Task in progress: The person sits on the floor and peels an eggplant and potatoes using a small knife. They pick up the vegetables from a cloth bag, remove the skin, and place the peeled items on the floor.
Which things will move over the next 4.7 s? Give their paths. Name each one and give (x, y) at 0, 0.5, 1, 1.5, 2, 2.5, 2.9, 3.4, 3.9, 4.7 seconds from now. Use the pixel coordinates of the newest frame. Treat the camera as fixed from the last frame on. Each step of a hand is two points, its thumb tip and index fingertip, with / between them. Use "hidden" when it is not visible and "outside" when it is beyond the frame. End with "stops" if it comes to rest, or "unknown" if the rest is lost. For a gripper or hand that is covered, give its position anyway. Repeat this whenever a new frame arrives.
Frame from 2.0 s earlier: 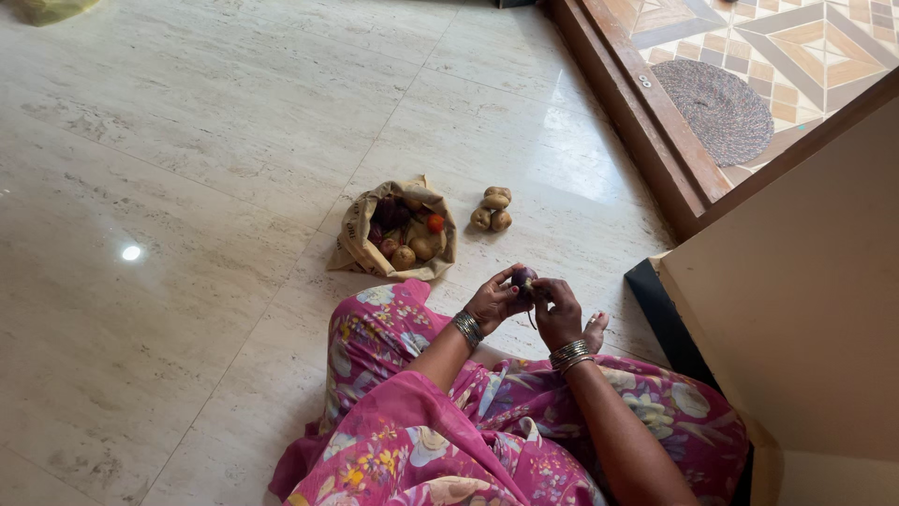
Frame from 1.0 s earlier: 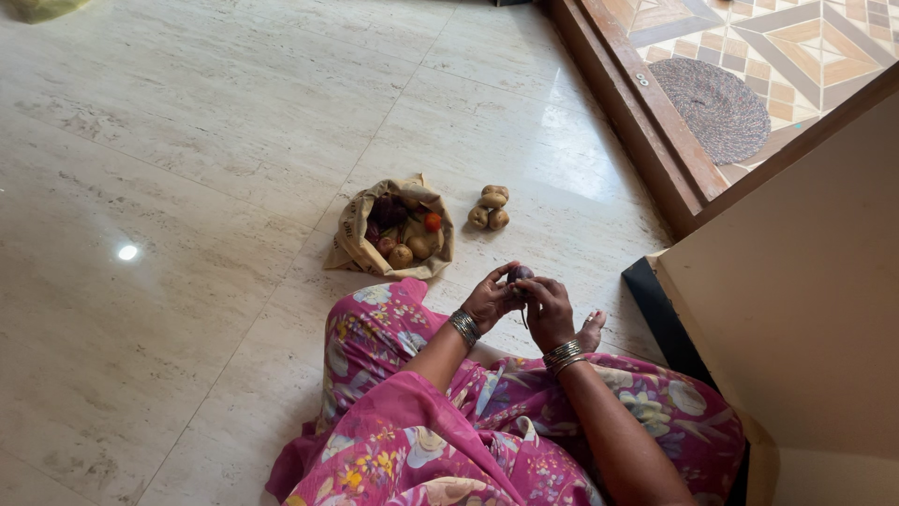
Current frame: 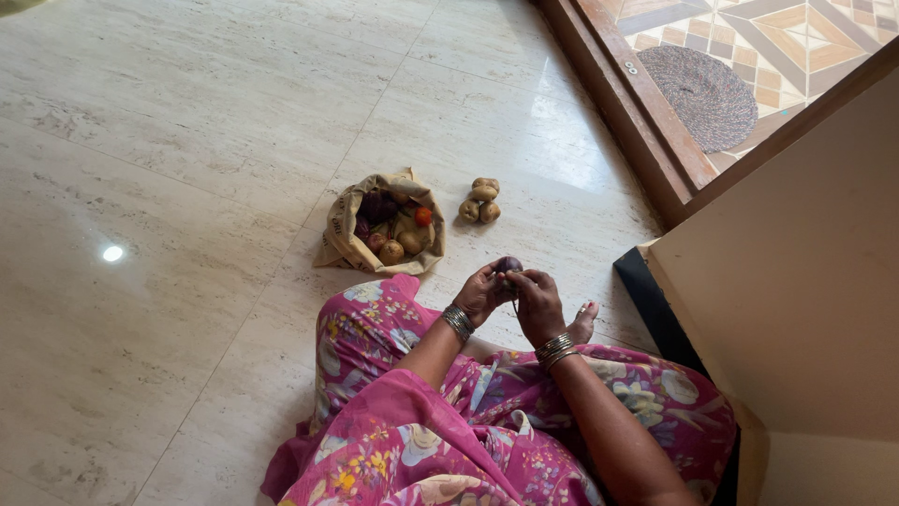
small purple eggplant with stem: (507, 271) (525, 289) (504, 268) (519, 289) (507, 268) (518, 283) (501, 268) (518, 290) (506, 271) (503, 265)
small dark peeling tool: (507, 280) (540, 277) (504, 280) (533, 278) (511, 276) (523, 274) (507, 277) (532, 280) (510, 277) (509, 271)
left hand: (501, 273)/(511, 261) (516, 292)/(528, 272) (499, 273)/(503, 257) (515, 288)/(522, 269) (497, 269)/(508, 256) (510, 282)/(521, 267) (496, 268)/(498, 258) (516, 286)/(522, 272) (496, 268)/(504, 260) (497, 270)/(501, 258)
right hand: (519, 285)/(512, 273) (546, 279)/(537, 268) (518, 290)/(505, 278) (542, 284)/(532, 267) (520, 287)/(510, 272) (538, 286)/(524, 267) (519, 288)/(504, 275) (542, 288)/(530, 268) (518, 291)/(506, 277) (515, 287)/(509, 267)

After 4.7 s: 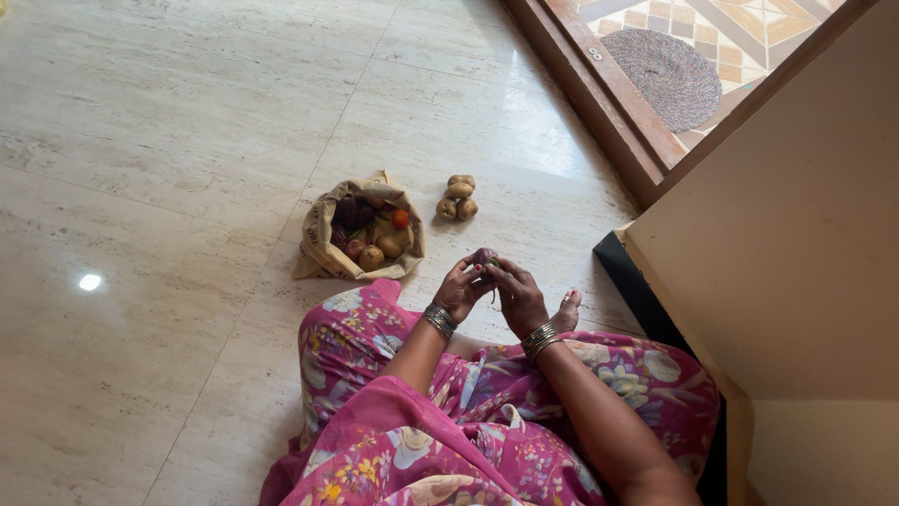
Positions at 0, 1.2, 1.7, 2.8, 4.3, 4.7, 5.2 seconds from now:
small purple eggplant with stem: (485, 261) (484, 259) (493, 271) (486, 257) (500, 274) (481, 258) (496, 275)
small dark peeling tool: (490, 267) (491, 266) (505, 257) (494, 268) (509, 258) (497, 265) (503, 265)
left hand: (479, 266)/(482, 254) (476, 263)/(480, 246) (490, 274)/(490, 250) (481, 266)/(482, 244) (494, 277)/(499, 255) (474, 260)/(479, 248) (493, 277)/(502, 260)
right hand: (497, 282)/(489, 264) (503, 279)/(489, 267) (514, 274)/(501, 258) (500, 281)/(486, 271) (516, 273)/(506, 259) (502, 278)/(490, 267) (516, 276)/(504, 261)

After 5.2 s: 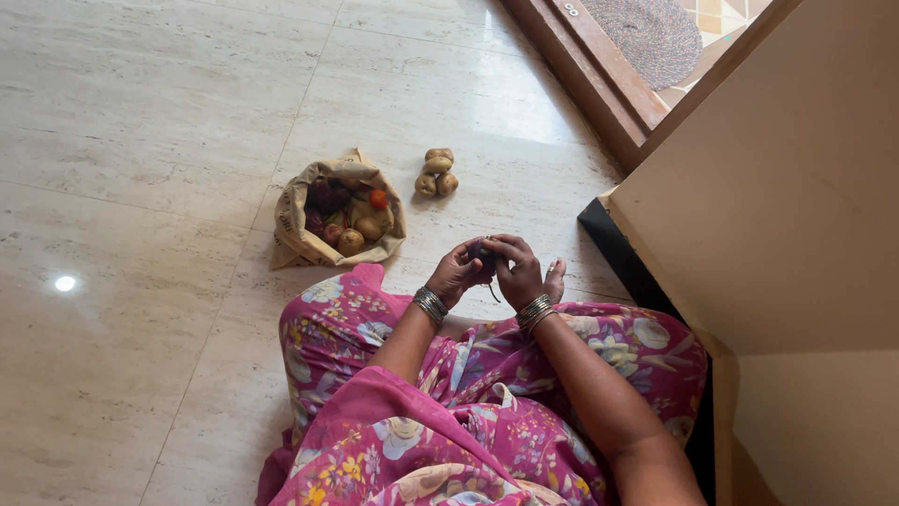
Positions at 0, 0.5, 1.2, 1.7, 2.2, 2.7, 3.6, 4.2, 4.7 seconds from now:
small purple eggplant with stem: (480, 257) (467, 241) (466, 238) (478, 256) (463, 246) (489, 265) (485, 264) (470, 246) (478, 253)
left hand: (477, 260)/(485, 240) (454, 238)/(466, 225) (460, 241)/(467, 226) (474, 253)/(475, 238) (459, 243)/(464, 232) (485, 265)/(490, 247) (485, 261)/(488, 247) (462, 243)/(468, 229) (475, 253)/(477, 239)
right hand: (500, 257)/(487, 242) (492, 258)/(481, 243) (487, 261)/(473, 249) (501, 253)/(492, 239) (484, 265)/(474, 252) (506, 262)/(493, 247) (502, 256)/(492, 244) (493, 257)/(486, 244) (495, 260)/(482, 244)

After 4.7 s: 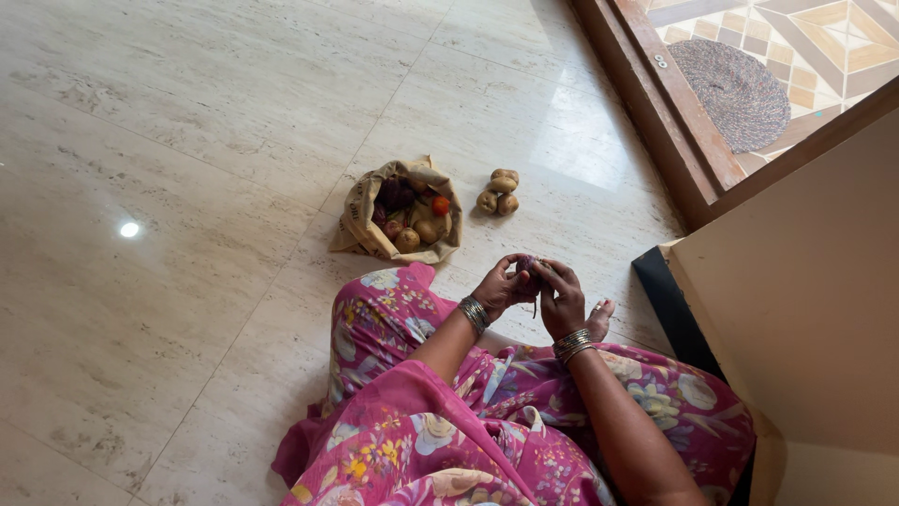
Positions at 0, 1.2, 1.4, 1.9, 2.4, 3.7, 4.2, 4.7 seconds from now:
small purple eggplant with stem: (525, 271) (528, 271) (541, 287) (523, 264) (540, 287) (524, 266) (528, 277) (533, 269)
left hand: (524, 271)/(526, 258) (525, 273)/(526, 256) (533, 289)/(541, 266) (521, 267)/(518, 250) (536, 288)/(538, 267) (522, 267)/(520, 250) (527, 278)/(530, 259) (524, 276)/(525, 248)

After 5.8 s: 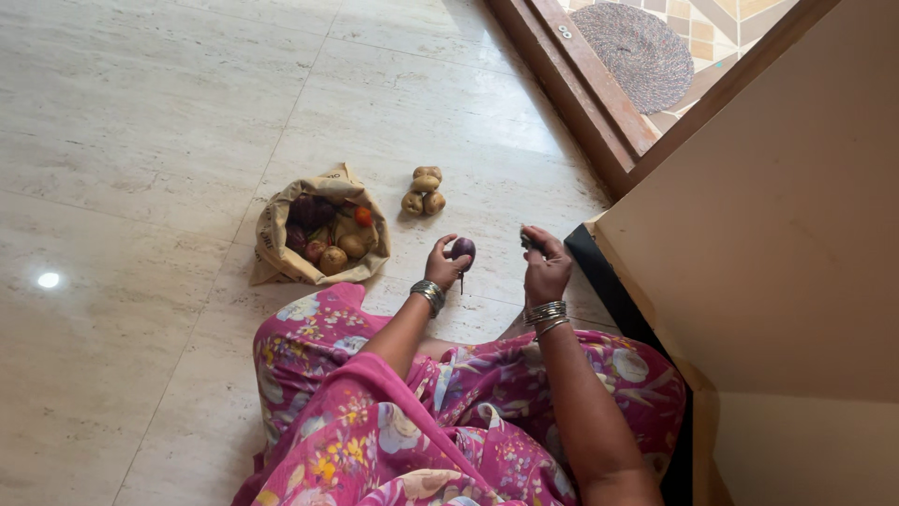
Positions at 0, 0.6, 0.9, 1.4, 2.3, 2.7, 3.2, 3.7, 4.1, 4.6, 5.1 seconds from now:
small purple eggplant with stem: (462, 253) (494, 230) (501, 236) stops
small dark peeling tool: (530, 240) (534, 228) (545, 229) (538, 236) (491, 256) (468, 265) (459, 272) (448, 280) (462, 273) (455, 287) (468, 272)
round light brown potato: (333, 260) (333, 260) (333, 260) (369, 256) (432, 249) (456, 275) (451, 269) (445, 269) (453, 281) (444, 272) (458, 274)
left hand: (469, 258)/(455, 236) (492, 251)/(489, 225) (475, 235)/(469, 221) (368, 253)/(355, 232) (428, 228)/(448, 246) (449, 251)/(462, 267) (444, 250)/(459, 265) (437, 250)/(453, 268) (452, 256)/(466, 271) (439, 252)/(453, 260) (459, 253)/(466, 259)
right hand: (532, 246)/(526, 229) (540, 232)/(537, 217) (550, 233)/(548, 218) (542, 239)/(539, 226) (495, 261)/(491, 244) (475, 270)/(472, 259) (469, 281)/(460, 269) (462, 290)/(449, 275) (473, 277)/(464, 266) (460, 291)/(456, 283) (474, 279)/(470, 267)

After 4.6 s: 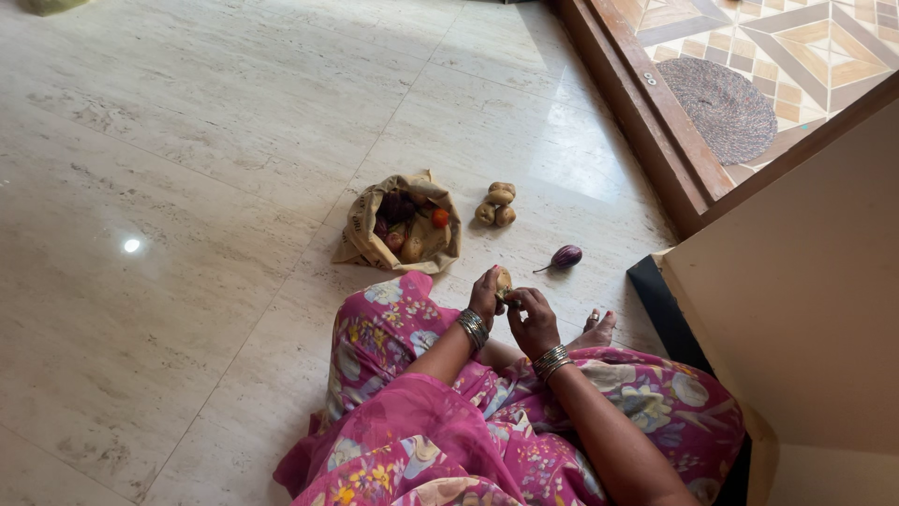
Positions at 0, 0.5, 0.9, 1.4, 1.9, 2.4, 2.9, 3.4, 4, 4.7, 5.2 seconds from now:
small dark peeling tool: (508, 299) (522, 287) (516, 288) (513, 289) (527, 271) (506, 277) (512, 276) (516, 277) (494, 293) (517, 284) (534, 281)
left hand: (494, 266)/(506, 275) (512, 270)/(517, 278) (502, 269)/(512, 274) (491, 260)/(504, 261) (505, 265)/(519, 270) (488, 249)/(496, 252) (494, 256)/(504, 258) (505, 267)/(512, 268) (478, 255)/(491, 257) (496, 264)/(510, 266) (505, 266)/(519, 273)
right hand: (512, 305)/(510, 296) (527, 295)/(525, 282) (524, 295)/(520, 284) (517, 296)/(513, 282) (533, 280)/(526, 265) (515, 282)/(508, 270) (519, 283)/(513, 270) (525, 279)/(517, 268) (502, 298)/(494, 287) (521, 290)/(518, 276) (534, 287)/(536, 272)

